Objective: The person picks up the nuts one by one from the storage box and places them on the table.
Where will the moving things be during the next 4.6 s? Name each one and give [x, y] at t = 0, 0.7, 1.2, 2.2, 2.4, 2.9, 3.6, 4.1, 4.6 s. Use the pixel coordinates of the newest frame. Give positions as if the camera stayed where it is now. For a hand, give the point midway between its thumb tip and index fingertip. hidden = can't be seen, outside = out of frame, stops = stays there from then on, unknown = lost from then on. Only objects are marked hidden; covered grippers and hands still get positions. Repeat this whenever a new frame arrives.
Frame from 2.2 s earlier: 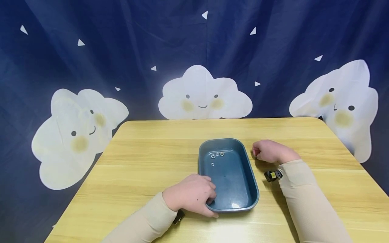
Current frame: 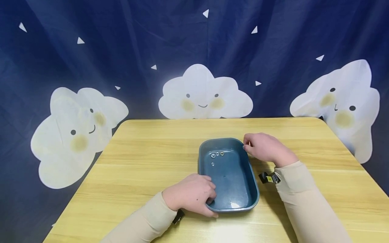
right hand: [245, 148] [227, 151] [211, 160] [213, 173] [216, 174] [223, 176] [225, 175] [223, 174] [227, 170]

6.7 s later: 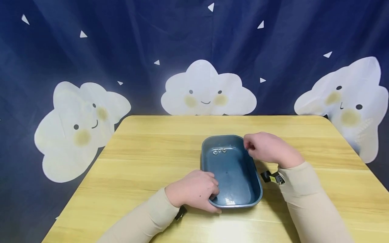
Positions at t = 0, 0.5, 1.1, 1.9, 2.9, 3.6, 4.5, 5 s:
right hand: [249, 150] [258, 150] [259, 150] [234, 146] [222, 163] [227, 167] [231, 170] [230, 170]

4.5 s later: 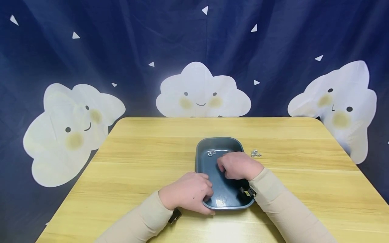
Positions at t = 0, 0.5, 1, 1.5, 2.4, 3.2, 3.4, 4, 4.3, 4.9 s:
medium silver hex nut: hidden hidden hidden hidden [246, 154] [257, 149] [261, 148] [261, 150] stops
right hand: [226, 172] [225, 172] [226, 170] [231, 167] [245, 156] [259, 149] [262, 149] [262, 149] [261, 150] [257, 146]

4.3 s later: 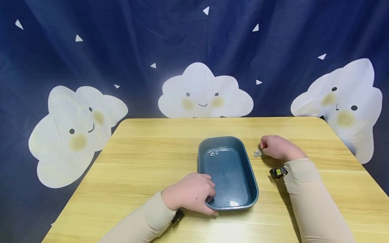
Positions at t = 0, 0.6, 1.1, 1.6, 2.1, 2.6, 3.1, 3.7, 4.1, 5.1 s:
right hand: [264, 151] [260, 146] [256, 144] [252, 148] [249, 148] [236, 150] [214, 158] [211, 159] [212, 164] [213, 168]

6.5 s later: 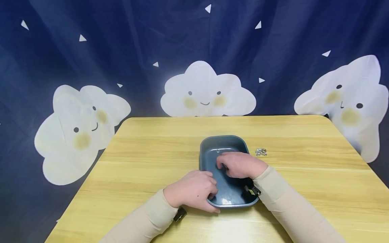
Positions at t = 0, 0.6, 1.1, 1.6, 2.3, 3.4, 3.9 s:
large silver hex nut: hidden hidden hidden hidden [233, 158] [264, 146] [257, 146]
right hand: [224, 170] [224, 171] [228, 172] [227, 171] [236, 159] [265, 146] [257, 145]

